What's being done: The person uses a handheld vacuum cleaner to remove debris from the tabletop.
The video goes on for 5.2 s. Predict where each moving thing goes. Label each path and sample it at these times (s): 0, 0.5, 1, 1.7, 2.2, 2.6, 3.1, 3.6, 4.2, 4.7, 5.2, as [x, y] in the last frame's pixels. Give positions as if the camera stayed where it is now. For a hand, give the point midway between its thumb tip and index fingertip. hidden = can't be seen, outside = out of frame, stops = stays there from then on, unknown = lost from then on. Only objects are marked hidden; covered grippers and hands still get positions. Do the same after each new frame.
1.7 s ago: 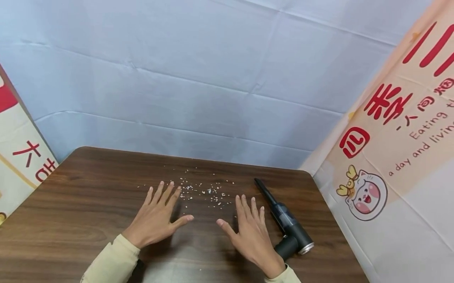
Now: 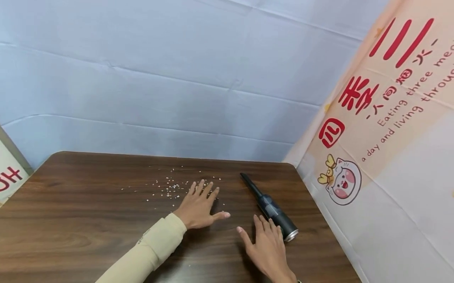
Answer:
black handheld vacuum cleaner: [274, 214] [274, 214] [274, 214] [283, 222] [283, 223] [287, 226] [291, 230] [289, 231] [287, 230] [285, 228] [280, 225]
left hand: [228, 200] [252, 207] [267, 208] [278, 212] [277, 214] [280, 222] [286, 226] [284, 228] [281, 227] [279, 225] [276, 221]
right hand: [252, 221] [263, 228] [269, 231] [297, 241] [298, 241] [293, 236] [303, 242] [301, 243] [298, 241] [294, 240] [289, 236]

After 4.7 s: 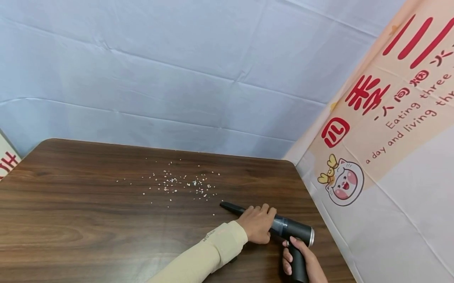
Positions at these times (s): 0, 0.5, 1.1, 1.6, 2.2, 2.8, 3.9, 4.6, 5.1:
black handheld vacuum cleaner: [283, 227] [278, 224] [272, 218] [273, 219] [279, 227] [279, 230] [266, 219] [262, 216] [260, 214]
left hand: [277, 224] [274, 219] [268, 213] [268, 214] [275, 224] [274, 228] [261, 215] [257, 211] [256, 209]
right hand: [292, 240] [287, 235] [280, 229] [281, 230] [289, 240] [289, 244] [275, 230] [269, 228] [267, 226]

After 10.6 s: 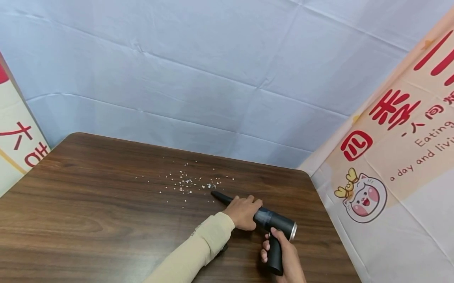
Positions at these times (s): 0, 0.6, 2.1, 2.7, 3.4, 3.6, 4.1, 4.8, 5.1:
black handheld vacuum cleaner: [267, 219] [265, 217] [261, 210] [262, 211] [276, 220] [276, 220] [276, 218] [274, 212] [273, 211]
left hand: [263, 214] [263, 213] [260, 204] [260, 205] [271, 214] [271, 213] [273, 211] [272, 206] [270, 205]
right hand: [274, 230] [271, 228] [264, 220] [266, 221] [280, 232] [279, 230] [279, 229] [277, 222] [276, 221]

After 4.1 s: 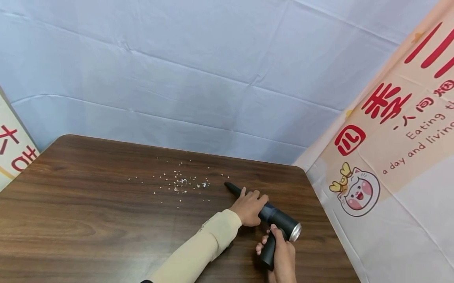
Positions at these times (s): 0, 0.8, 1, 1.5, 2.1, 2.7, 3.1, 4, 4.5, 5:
black handheld vacuum cleaner: [272, 215] [270, 209] [268, 209] [264, 206] [267, 211] [270, 219] [271, 222] [264, 221] [257, 215] [252, 210]
left hand: [269, 208] [267, 203] [266, 202] [262, 200] [264, 205] [265, 213] [265, 215] [258, 216] [253, 209] [249, 204]
right hand: [274, 226] [273, 219] [271, 218] [266, 216] [271, 222] [276, 231] [277, 234] [271, 233] [265, 226] [259, 221]

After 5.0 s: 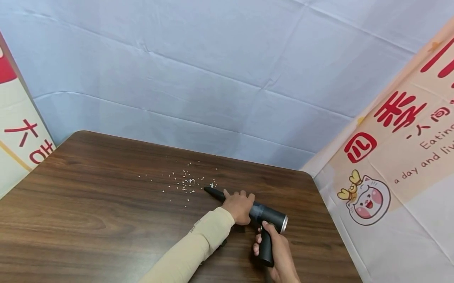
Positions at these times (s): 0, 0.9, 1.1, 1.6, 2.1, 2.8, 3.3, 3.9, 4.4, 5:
black handheld vacuum cleaner: [259, 213] [265, 214] [265, 212] [261, 211] [258, 208] [256, 202] [257, 202] [261, 208] [265, 214] [266, 221]
left hand: [256, 206] [263, 207] [262, 205] [259, 203] [257, 201] [255, 193] [255, 195] [259, 201] [261, 208] [260, 216]
right hand: [266, 224] [271, 226] [270, 224] [266, 221] [263, 218] [259, 209] [259, 211] [266, 218] [271, 226] [274, 234]

